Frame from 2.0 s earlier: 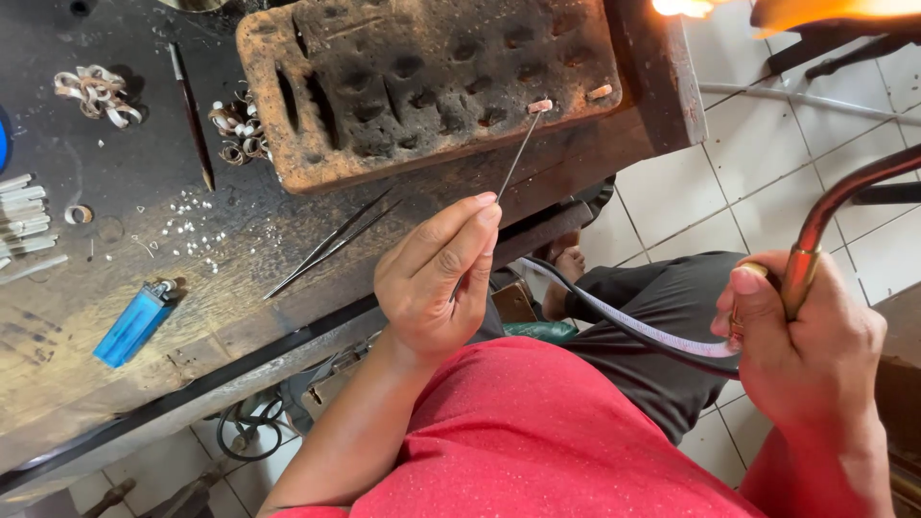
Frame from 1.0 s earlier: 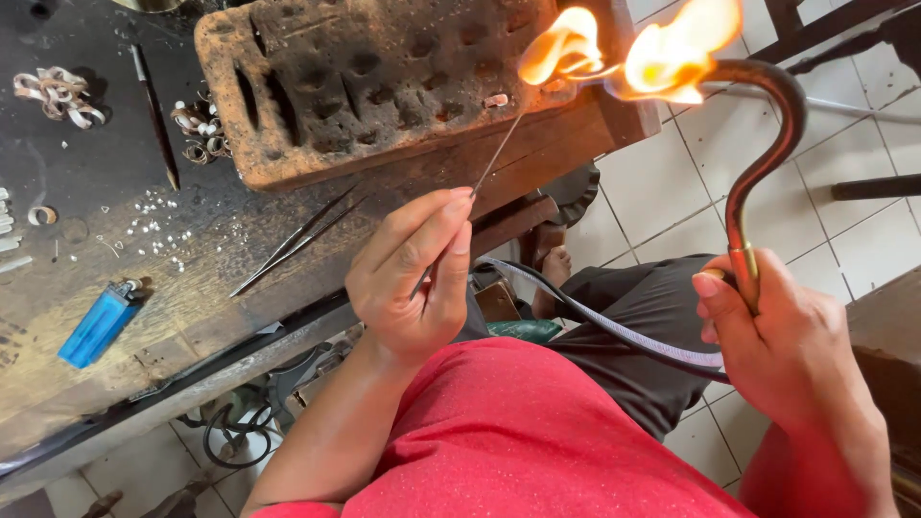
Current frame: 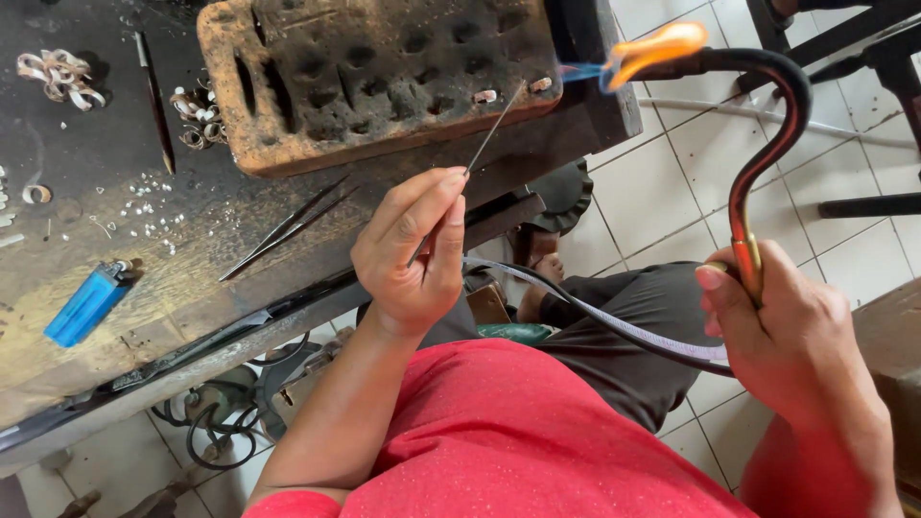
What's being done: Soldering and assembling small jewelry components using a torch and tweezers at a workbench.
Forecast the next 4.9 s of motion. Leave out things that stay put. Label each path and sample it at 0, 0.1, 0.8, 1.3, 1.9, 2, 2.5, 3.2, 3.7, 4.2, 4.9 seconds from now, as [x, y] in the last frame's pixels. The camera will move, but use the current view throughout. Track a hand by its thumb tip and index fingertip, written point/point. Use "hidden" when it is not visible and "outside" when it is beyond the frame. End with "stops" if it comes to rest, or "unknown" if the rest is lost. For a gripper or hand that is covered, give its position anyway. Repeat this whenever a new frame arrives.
gas torch with curved copper neck: [740, 194] [735, 194] [726, 207] [770, 208] [738, 208] [736, 211] [752, 212] [723, 217] [736, 212] [724, 215] [736, 217]
right hand: [713, 277]/[718, 287] [711, 278]/[715, 290] [704, 281]/[713, 294] [736, 281]/[736, 288] [708, 282]/[710, 294] [703, 286]/[705, 297] [712, 282]/[711, 295] [694, 289]/[699, 302] [701, 282]/[703, 294] [694, 286]/[699, 293] [702, 288]/[707, 302]

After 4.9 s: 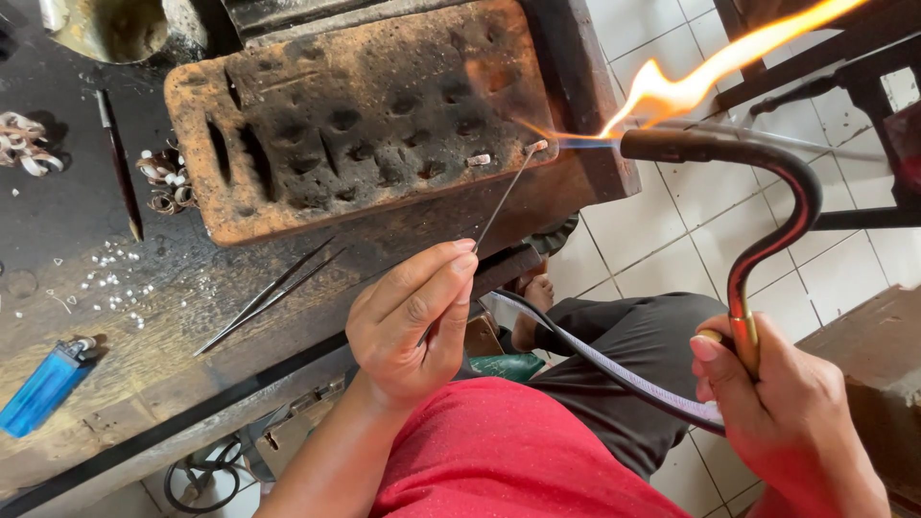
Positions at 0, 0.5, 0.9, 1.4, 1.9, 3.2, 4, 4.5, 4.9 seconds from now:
gas torch with curved copper neck: [738, 273] [730, 273] [726, 274] [730, 274] [728, 275] [717, 277] [736, 281] [731, 278] [720, 277]

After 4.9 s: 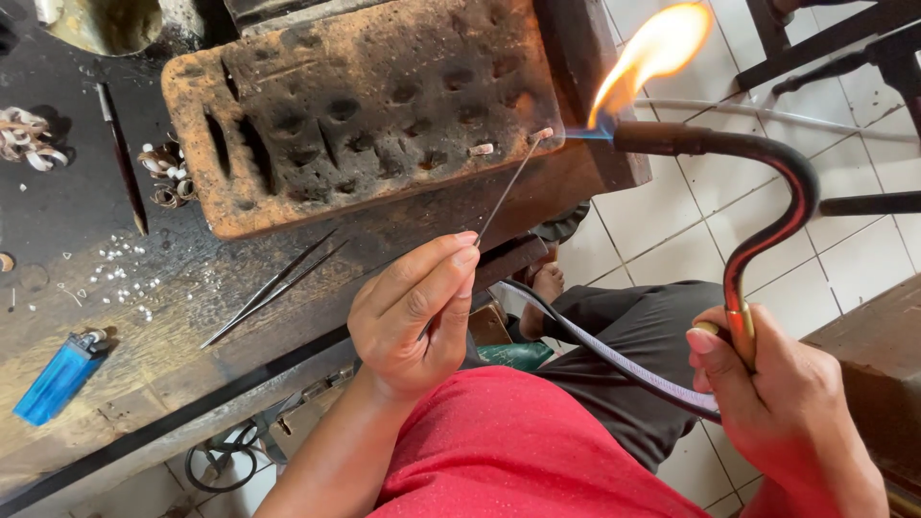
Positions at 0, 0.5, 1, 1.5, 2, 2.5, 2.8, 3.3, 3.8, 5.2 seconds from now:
gas torch with curved copper neck: [734, 268] [718, 267] [733, 266] [760, 269] [730, 267] [735, 269] [779, 270] [732, 270] [738, 263] [727, 270]
right hand: [702, 340]/[716, 353] [694, 339]/[697, 346] [703, 339]/[709, 345] [721, 340]/[721, 345] [701, 339]/[708, 346] [702, 339]/[712, 350] [731, 334]/[729, 342] [703, 341]/[716, 357] [707, 336]/[712, 344] [701, 345]/[705, 350]

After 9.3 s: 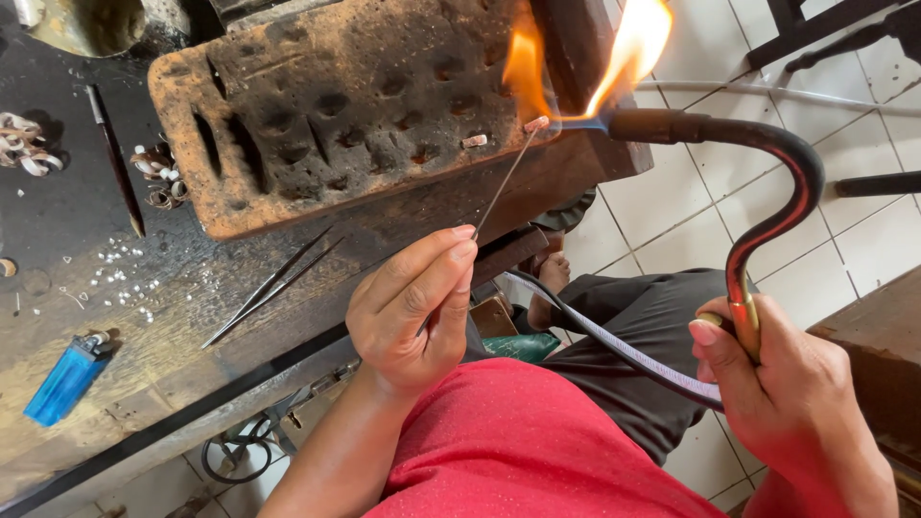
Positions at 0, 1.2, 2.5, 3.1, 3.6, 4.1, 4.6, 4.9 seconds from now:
gas torch with curved copper neck: [737, 259] [760, 256] [596, 191] [558, 219] hidden hidden hidden hidden
thin metal soldering rod: [504, 181] [502, 181] [493, 209] [344, 320] outside outside stops
dark metal tweezers: [271, 288] [271, 288] [271, 288] [271, 288] [271, 288] [271, 288] [258, 337] [249, 372]
left hand: [465, 267]/[470, 251] [462, 268]/[467, 253] [446, 311]/[449, 305] [282, 462]/[277, 456] outside unknown
right hand: [707, 330]/[711, 335] [718, 322]/[721, 327] [568, 188]/[563, 210] [552, 223]/[556, 229] [535, 234]/[544, 219] [421, 395]/[404, 376] [243, 367]/[180, 338] [160, 415]/[139, 408]

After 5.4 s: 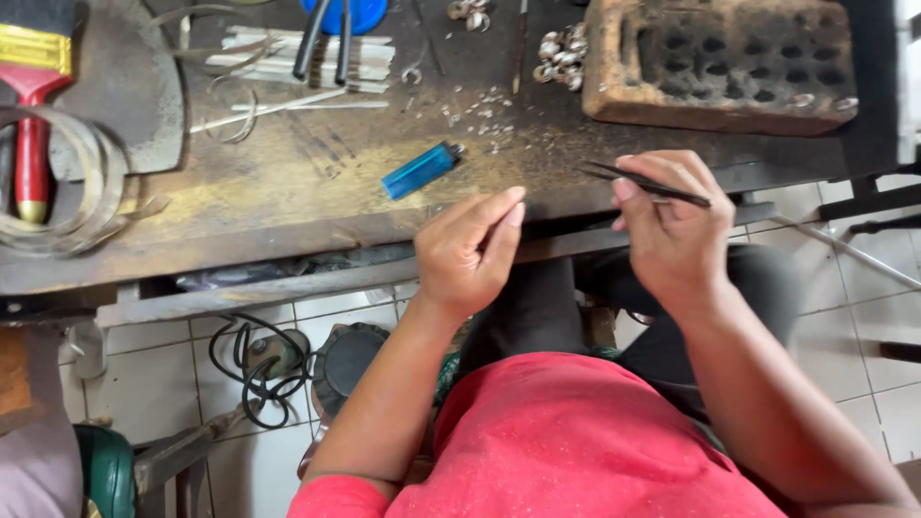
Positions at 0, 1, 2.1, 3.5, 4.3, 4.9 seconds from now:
dark metal tweezers: [646, 184] [832, 178] [819, 125] [812, 93] outside [666, 10]
small silver ring: [803, 101] [803, 101] [710, 73] hidden hidden hidden
small silver ring: [846, 105] [846, 105] [846, 105] [846, 105] [863, 100] [568, 2]
left hand: [518, 206]/[526, 193] [508, 199]/[509, 191] [549, 167]/[550, 157] [537, 156]/[540, 143] [538, 168]/[537, 161] [538, 152]/[540, 140]
right hand: [623, 181]/[624, 167] [830, 162]/[851, 151] [819, 87]/[829, 80] [784, 54]/[798, 46] outside outside

